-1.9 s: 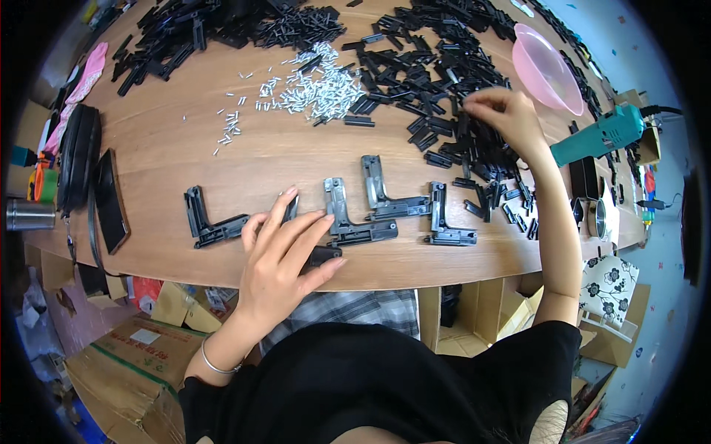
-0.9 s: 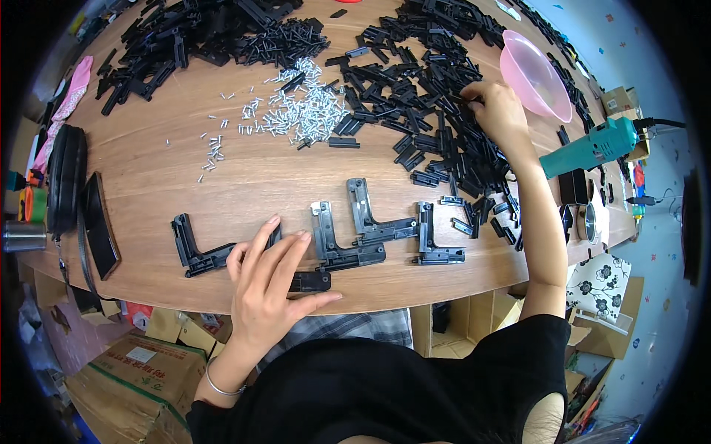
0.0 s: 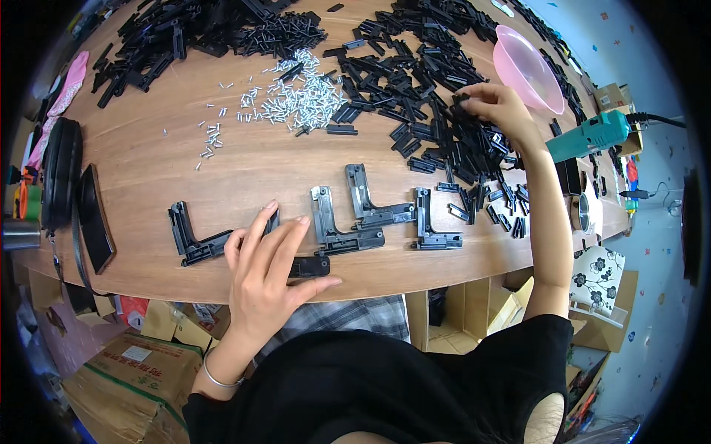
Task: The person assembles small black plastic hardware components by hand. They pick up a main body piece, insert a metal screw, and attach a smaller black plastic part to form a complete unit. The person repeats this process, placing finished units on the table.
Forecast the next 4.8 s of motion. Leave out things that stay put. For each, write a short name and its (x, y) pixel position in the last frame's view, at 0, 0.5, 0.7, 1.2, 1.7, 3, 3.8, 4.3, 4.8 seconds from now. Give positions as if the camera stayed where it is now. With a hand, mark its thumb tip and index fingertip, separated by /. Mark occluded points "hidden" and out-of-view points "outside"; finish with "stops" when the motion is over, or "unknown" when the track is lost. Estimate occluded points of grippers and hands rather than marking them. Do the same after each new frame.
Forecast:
small black plastic clip: hidden hidden hidden hidden hidden hidden (330, 28) (353, 52) (375, 152)
left hand: (334, 284)/(302, 223) (335, 282)/(302, 222) (335, 281)/(303, 222) (334, 281)/(300, 222) (336, 282)/(302, 224) (340, 282)/(307, 226) (336, 278)/(302, 224) (328, 274)/(291, 229) (380, 155)/(374, 141)
right hand: (462, 100)/(461, 93) (450, 100)/(449, 86) (453, 98)/(448, 86) (429, 72)/(425, 63) (373, 45)/(370, 38) (321, 21)/(326, 15) (325, 26)/(336, 18) (349, 48)/(355, 41) (392, 141)/(394, 130)

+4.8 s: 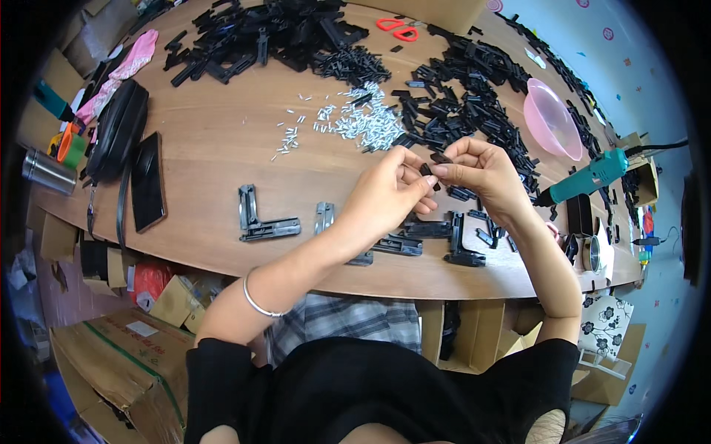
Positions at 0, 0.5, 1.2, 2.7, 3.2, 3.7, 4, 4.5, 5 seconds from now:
narrow black plastic channel piece: (362, 100) (362, 100) (362, 100) (362, 100) (368, 102) (376, 99) (408, 113) hidden hidden
left hand: (433, 177)/(427, 167) (463, 140)/(453, 132) (353, 80)/(356, 77) (232, 80)/(237, 66) (237, 80)/(242, 69) (244, 78)/(247, 69) (245, 80)/(247, 70) (270, 87)/(276, 70) (311, 246)/(330, 217)
right hand: (443, 168)/(445, 160) (441, 61)/(438, 57) (421, 45)/(416, 38) (437, 57)/(435, 53) (385, 103)/(370, 90) (386, 101)/(374, 88) (416, 118)/(408, 102) (406, 155)/(403, 140) (525, 241)/(526, 231)

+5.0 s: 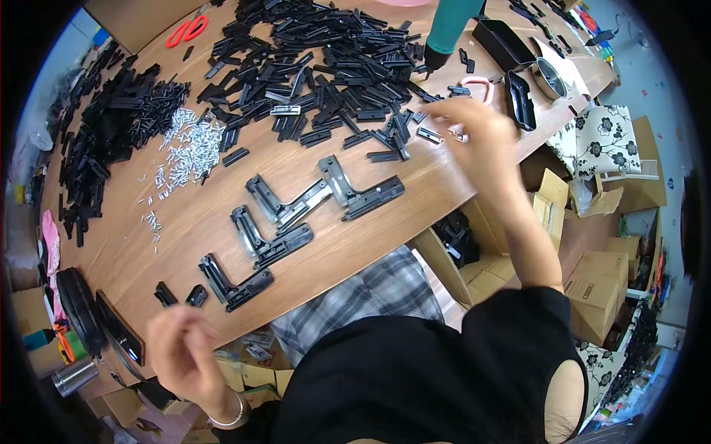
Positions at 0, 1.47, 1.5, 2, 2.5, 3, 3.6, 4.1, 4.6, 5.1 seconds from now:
small black plastic clip: hidden (285, 274) (285, 266) (377, 189) (447, 133) hidden hidden hidden hidden hidden
left hand: (189, 326)/(176, 300) (287, 292)/(262, 265) (286, 289)/(256, 261) (275, 266)/(249, 237) (275, 276)/(234, 253) (251, 299)/(205, 274) (250, 297)/(211, 276) (247, 299)/(209, 278) stops
right hand: (438, 124)/(430, 112) (310, 273)/(287, 265) (309, 267)/(287, 258) (303, 265)/(282, 252) (459, 138)/(457, 119) (438, 140)/(433, 115) (416, 160)/(412, 142) (473, 94)/(469, 83) (471, 100)/(465, 90) (465, 102)/(458, 90)

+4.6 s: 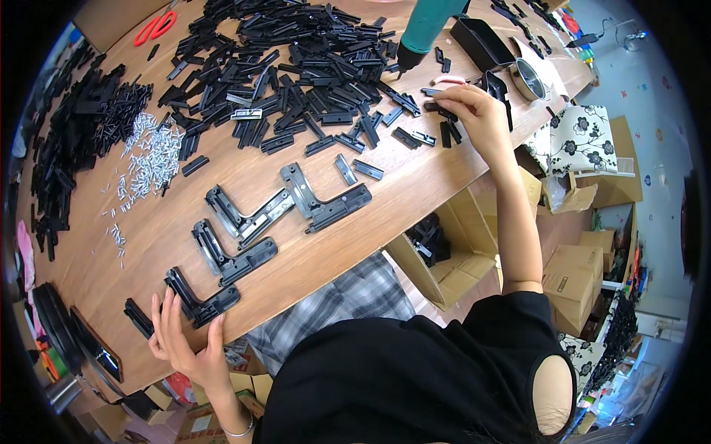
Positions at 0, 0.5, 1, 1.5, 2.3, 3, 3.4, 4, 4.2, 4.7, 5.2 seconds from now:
right hand: (446, 100)/(440, 89) (439, 103)/(432, 90) (446, 61)/(451, 49) (440, 62)/(441, 54) (460, 137)/(459, 118) (387, 124)/(373, 109) (367, 118)/(357, 107) (353, 75)/(346, 65) (353, 66)/(344, 55) (382, 88)/(369, 81) (353, 77)/(341, 56)

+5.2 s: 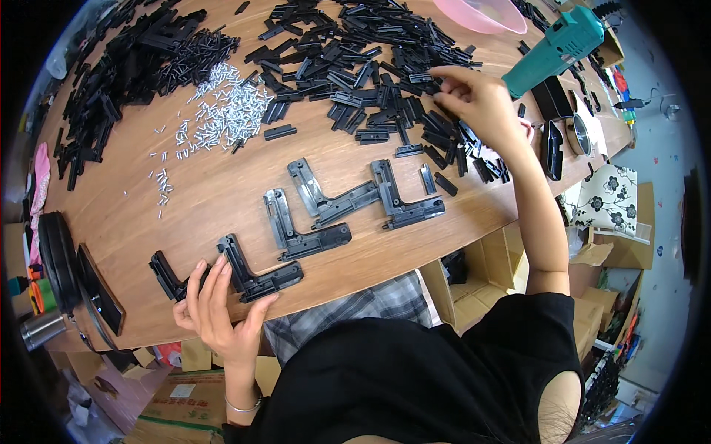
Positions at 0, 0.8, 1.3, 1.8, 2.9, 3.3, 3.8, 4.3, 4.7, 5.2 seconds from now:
right hand: (443, 94)/(437, 72) (459, 96)/(457, 86) (448, 98)/(438, 73) (449, 90)/(443, 75) (459, 90)/(450, 74) (463, 84)/(459, 71) (450, 77)/(443, 65) (433, 77)/(422, 59) (415, 81)/(408, 69) (357, 91)/(346, 80)

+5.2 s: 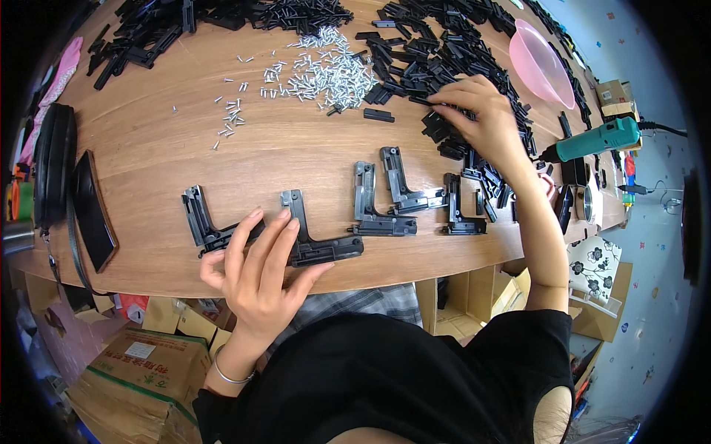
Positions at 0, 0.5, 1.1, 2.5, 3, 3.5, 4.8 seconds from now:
right hand: (445, 109)/(439, 96) (408, 94)/(400, 69) (403, 105)/(397, 91) (385, 139)/(371, 123) (402, 104)/(400, 90) (407, 68)/(405, 52) (413, 55)/(405, 46)

